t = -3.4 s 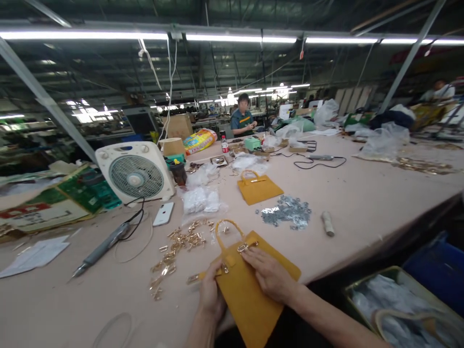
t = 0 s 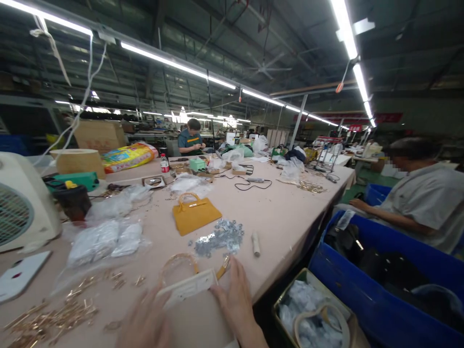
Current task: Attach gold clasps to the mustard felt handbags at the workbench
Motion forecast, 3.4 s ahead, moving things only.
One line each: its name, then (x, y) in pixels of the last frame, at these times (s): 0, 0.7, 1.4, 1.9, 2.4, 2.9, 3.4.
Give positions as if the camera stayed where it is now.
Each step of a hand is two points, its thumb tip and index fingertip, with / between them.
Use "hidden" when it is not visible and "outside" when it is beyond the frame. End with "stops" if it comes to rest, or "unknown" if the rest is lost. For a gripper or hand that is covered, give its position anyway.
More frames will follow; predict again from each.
mustard handbag panel with beige backing: (197, 315) (191, 310) (188, 336) (187, 336) (185, 336) (182, 347) (178, 347)
left hand: (173, 312)/(174, 291) (186, 301)/(183, 284) (186, 306)/(182, 287) (185, 305)/(181, 286) (183, 308)/(180, 290) (196, 306)/(197, 284) (209, 290)/(204, 290)
right hand: (217, 286)/(231, 256) (234, 237)/(231, 236) (230, 242)/(231, 243) (231, 240)/(230, 238) (229, 241)/(227, 241) (233, 238)/(231, 237) (239, 233)/(239, 233)

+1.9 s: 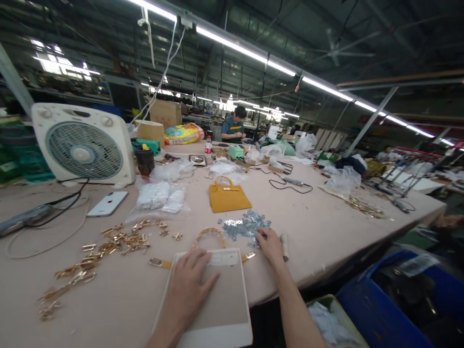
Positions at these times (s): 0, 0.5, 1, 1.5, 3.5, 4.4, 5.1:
mustard handbag panel with beige backing: (210, 298) (209, 297) (206, 305) (202, 302) (203, 304) (206, 303) (206, 303)
small silver backing plate: hidden hidden hidden (275, 234) (231, 260) stops
left hand: (212, 272)/(211, 255) (210, 273)/(210, 257) (221, 277)/(225, 259) (234, 269)/(229, 267) (239, 271)/(233, 260) (237, 270)/(234, 258) (234, 274)/(234, 256)
right hand: (259, 232)/(258, 230) (257, 232)/(254, 232) (262, 231)/(259, 229) (270, 228)/(269, 228) (230, 259)/(230, 262) (234, 262)/(231, 259) (264, 246)/(264, 244)

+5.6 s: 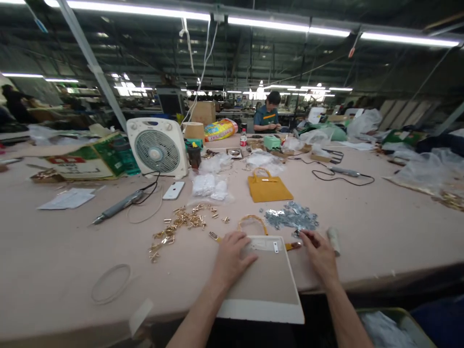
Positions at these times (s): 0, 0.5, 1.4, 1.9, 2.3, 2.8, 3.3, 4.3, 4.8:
mustard handbag panel with beige backing: (261, 278) (255, 282) (254, 283) (254, 281) (255, 282) (261, 276) (260, 272) (257, 287) (252, 286)
small silver backing plate: (298, 233) (252, 241) (248, 246) (249, 245) (251, 245) (254, 248) stops
small silver backing plate: hidden hidden hidden hidden hidden hidden hidden (305, 220) (233, 245)
left hand: (254, 256)/(251, 240) (255, 258)/(252, 239) (255, 257)/(250, 240) (253, 255)/(250, 239) (255, 255)/(250, 237) (255, 253)/(253, 236) (254, 253)/(252, 235) (232, 262)/(234, 253) (233, 255)/(236, 251)
right hand: (301, 233)/(300, 232) (253, 241)/(254, 245) (253, 248)/(248, 250) (252, 244)/(248, 246) (256, 244)/(251, 236) (289, 232)/(285, 225) (302, 226)/(299, 222) (301, 222)/(305, 220) (231, 241)/(232, 244)

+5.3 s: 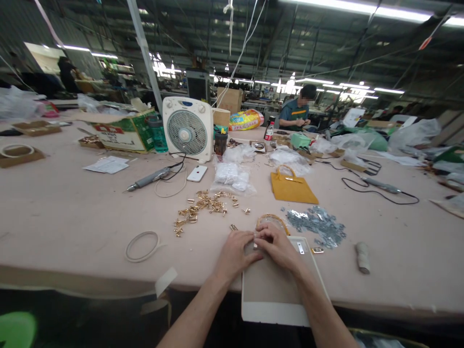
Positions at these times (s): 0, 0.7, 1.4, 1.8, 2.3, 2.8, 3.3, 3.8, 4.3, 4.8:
mustard handbag panel with beige backing: (276, 282) (276, 282) (284, 282) (291, 284) (288, 282) stops
wrapped cylindrical pressing tool: (362, 258) (362, 258) (364, 256) (365, 274) (325, 249) (313, 252) (311, 244) (310, 235) (302, 239) (308, 243)
left hand: (261, 258)/(259, 238) (259, 256)/(257, 237) (262, 250)/(260, 232) (287, 264)/(297, 254) (312, 271)/(310, 255) (309, 268)/(308, 256) (305, 262)/(307, 252) (312, 270)/(304, 243) stops
right hand: (256, 240)/(257, 244) (254, 241)/(251, 240) (369, 254)/(368, 253) (369, 278)/(368, 268) (346, 236)/(339, 234) (340, 244)/(331, 254) (317, 228)/(314, 242) (331, 217)/(323, 226) (309, 214)/(307, 226) (328, 224)/(324, 238)

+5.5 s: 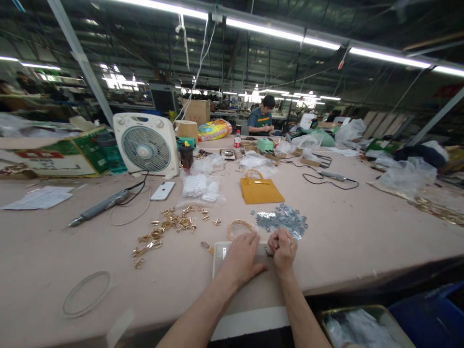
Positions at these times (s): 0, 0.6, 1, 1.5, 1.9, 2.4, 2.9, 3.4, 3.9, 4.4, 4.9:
wrapped cylindrical pressing tool: (273, 247) (272, 249) (255, 254) (249, 248) (245, 245) (246, 239) (243, 243) (245, 243) (248, 248) (237, 251) (231, 239)
left hand: (264, 268)/(260, 239) (246, 257)/(250, 252) (242, 258)/(248, 252) (241, 257)/(246, 253) (242, 257)/(244, 248) (241, 257)/(242, 254) (241, 258)/(243, 252) (241, 259)/(246, 250) (247, 268)/(246, 250) (241, 261)/(244, 252) (238, 258)/(240, 240)
right hand: (280, 229)/(277, 242) (286, 229)/(276, 238) (271, 242)/(261, 253) (260, 237)/(252, 248) (250, 228)/(246, 240) (249, 213)/(247, 224) (247, 223)/(246, 237) (251, 222)/(250, 238) (257, 232)/(253, 247) (238, 240)/(238, 255) (228, 231)/(230, 245)

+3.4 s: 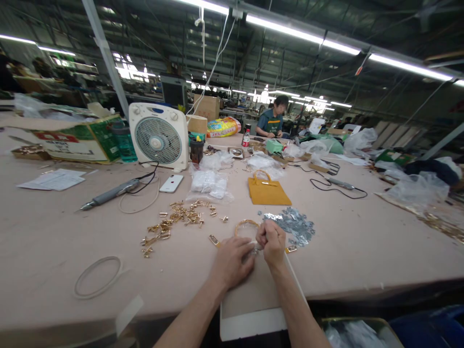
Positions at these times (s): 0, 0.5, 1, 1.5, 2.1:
wrapped cylindrical pressing tool: (261, 242) (264, 248) (251, 249) (245, 237) (253, 238)
left hand: (252, 257)/(258, 249) (258, 267)/(258, 249) (252, 259)/(256, 251) (250, 256)/(252, 238) (256, 267)/(250, 249)
right hand: (268, 222)/(265, 238) (274, 233)/(269, 246) (253, 238)/(252, 253) (243, 229)/(244, 242) (259, 214)/(257, 226)

